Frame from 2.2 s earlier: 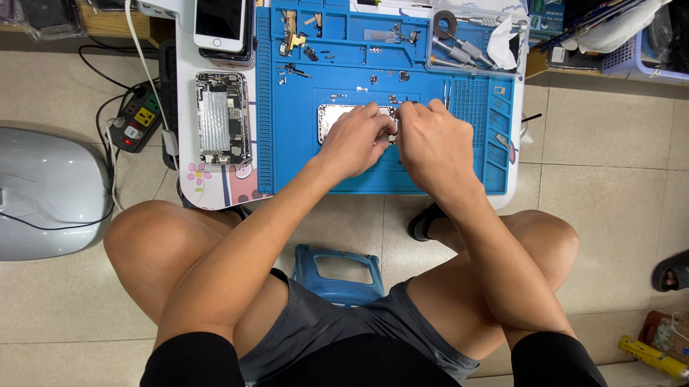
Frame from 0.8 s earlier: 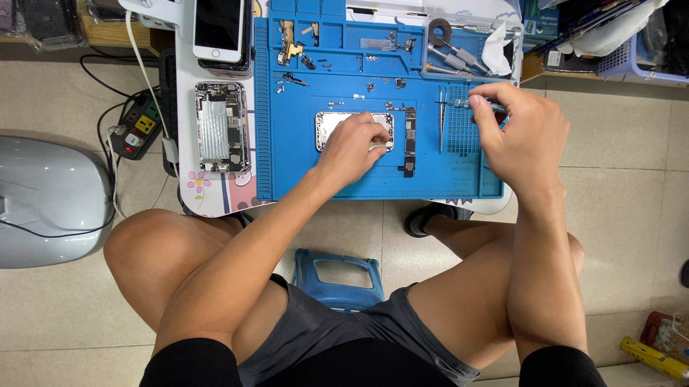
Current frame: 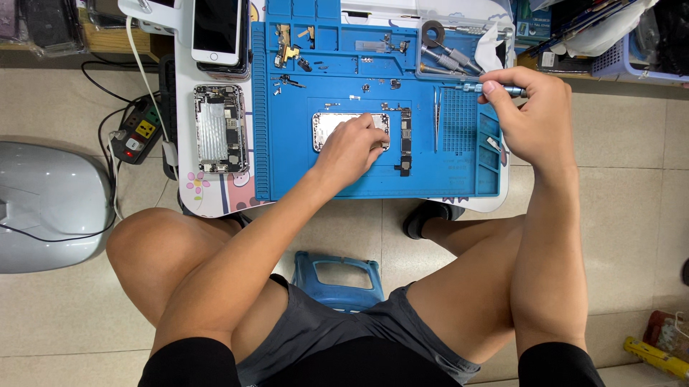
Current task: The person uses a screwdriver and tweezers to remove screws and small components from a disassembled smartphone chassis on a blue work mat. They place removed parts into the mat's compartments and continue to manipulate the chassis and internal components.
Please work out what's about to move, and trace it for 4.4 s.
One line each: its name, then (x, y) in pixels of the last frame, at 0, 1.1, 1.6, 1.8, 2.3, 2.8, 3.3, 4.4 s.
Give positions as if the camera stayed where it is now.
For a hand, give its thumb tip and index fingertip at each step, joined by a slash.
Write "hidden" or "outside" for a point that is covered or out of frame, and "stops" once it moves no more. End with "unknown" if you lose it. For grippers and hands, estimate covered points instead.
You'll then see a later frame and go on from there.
blue precision screwdriver: (495, 89) (480, 50) (472, 53) stops
curved metal tweezers: (436, 118) (436, 118) (436, 118) (436, 118) (436, 118) (426, 123) (416, 86) (325, 69)
left hand: (382, 148)/(388, 140) (381, 149)/(385, 139) (395, 155)/(378, 151) (386, 132)/(359, 154) (377, 126)/(353, 163) (366, 127)/(360, 159) (365, 155)/(362, 181) (360, 148)/(358, 174)
right hand: (490, 83)/(479, 82) (474, 53)/(473, 44) (473, 55)/(468, 44) (478, 52)/(470, 45) (464, 55)/(468, 100) (433, 110)/(448, 131) (428, 98)/(436, 100) (350, 71)/(347, 68)

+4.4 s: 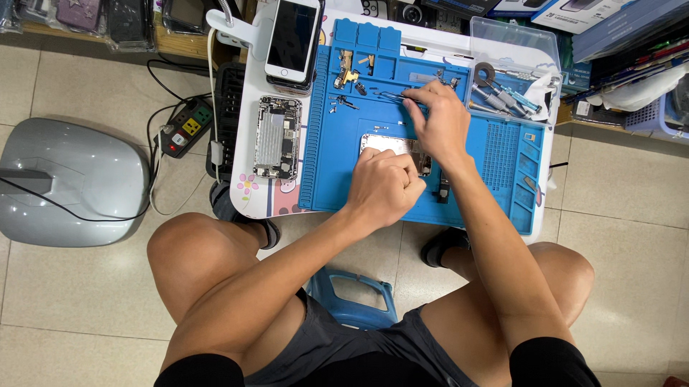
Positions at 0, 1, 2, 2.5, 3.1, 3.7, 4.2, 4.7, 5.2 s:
silver phone chassis: (393, 148) (393, 148) (405, 156) (410, 158) (416, 156) (420, 147) (410, 160) (411, 185) (412, 186)
curved metal tweezers: (403, 98) (405, 97) (440, 95) (488, 140) (499, 143) (503, 132) (497, 137) (457, 147) (449, 151)
left hand: (412, 172)/(404, 195) (413, 168)/(417, 158) (411, 162)/(415, 155) (410, 176)/(418, 146) (414, 175)/(426, 142) (428, 153)/(430, 138) (423, 136)/(419, 126) (419, 150)/(424, 131) (419, 153)/(426, 135)
right hand: (407, 100)/(405, 96) (411, 99)/(408, 94) (449, 98)/(442, 92) (501, 145)/(493, 140) (509, 146)/(500, 141) (514, 138)/(505, 131) (503, 137)/(496, 133) (469, 149)/(459, 146) (464, 152)/(454, 150)

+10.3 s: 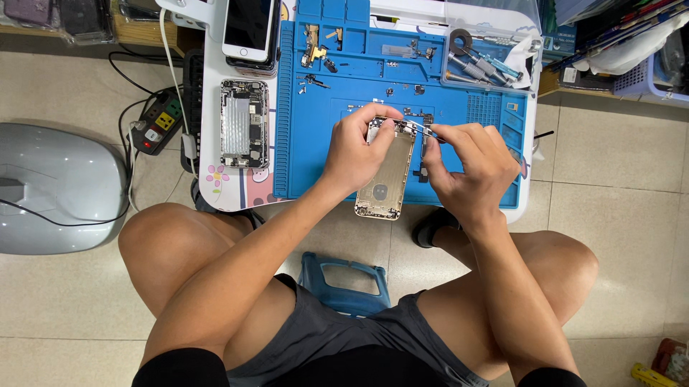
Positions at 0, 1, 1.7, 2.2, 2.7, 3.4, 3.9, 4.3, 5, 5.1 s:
silver phone chassis: (386, 170) (388, 172) (389, 173) (383, 162) (385, 170) (368, 158) (372, 165) (373, 150) (320, 113) (310, 111)
curved metal tweezers: (427, 132) (421, 127) (418, 129) (448, 115) (439, 133) (436, 129) (423, 120) (426, 90) (370, 68) (364, 67)
left hand: (389, 127)/(403, 119) (389, 125)/(410, 112) (386, 129)/(406, 117) (378, 124)/(392, 119) (382, 118)/(399, 121) (382, 126)/(393, 110) (385, 133)/(395, 117) (371, 114)/(379, 102) (308, 73)/(317, 53) (300, 70)/(307, 48)
right hand: (432, 134)/(430, 129) (432, 129)/(425, 129) (427, 130)/(420, 130) (449, 127)/(439, 124) (409, 137)/(407, 155) (411, 122)/(408, 136) (400, 117)/(398, 124) (432, 94)/(422, 89) (375, 66)/(373, 65) (372, 66)/(370, 64)

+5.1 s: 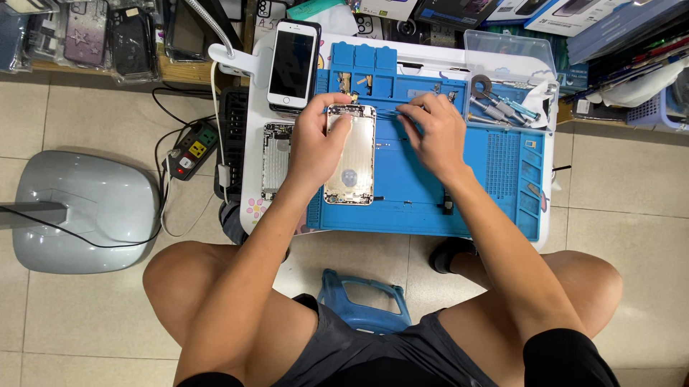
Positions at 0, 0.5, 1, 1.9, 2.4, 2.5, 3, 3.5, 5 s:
silver phone chassis: (350, 156) (348, 154) (349, 161) (398, 200) stops
curved metal tweezers: (395, 113) (389, 107) (391, 108) (432, 170) (426, 163) stops
left hand: (342, 121)/(349, 102) (341, 119)/(348, 100) (342, 129)/(345, 104) (404, 171)/(404, 153) (402, 168)/(409, 154) (404, 168)/(410, 153) (402, 163)/(411, 156) (400, 155)/(411, 156) (403, 161)/(415, 158)
right hand: (402, 112)/(401, 110) (398, 106)/(396, 105) (398, 107)/(396, 107) (434, 171)/(426, 168) (437, 162)/(429, 163) stops

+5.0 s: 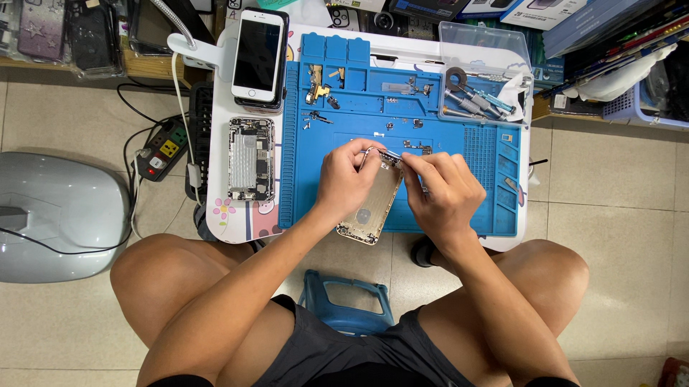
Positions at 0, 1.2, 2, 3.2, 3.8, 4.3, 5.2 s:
silver phone chassis: (370, 198) (372, 197) (384, 171) (377, 168) (377, 169) (378, 168) (362, 169)
curved metal tweezers: (398, 157) (394, 155) (434, 154) (458, 143) (471, 159) (463, 176) (468, 188)
left hand: (374, 155)/(386, 153) (370, 161)/(381, 150) (401, 187)/(380, 129) (371, 194)/(383, 153) (373, 191)/(381, 155) (373, 188)/(380, 154) (314, 96)/(318, 88)
right hand: (408, 157)/(404, 156) (402, 156)/(400, 154) (413, 157)/(416, 179) (464, 146)/(458, 141) (473, 166)/(475, 159) (466, 184)/(472, 180) (463, 176)/(478, 172)

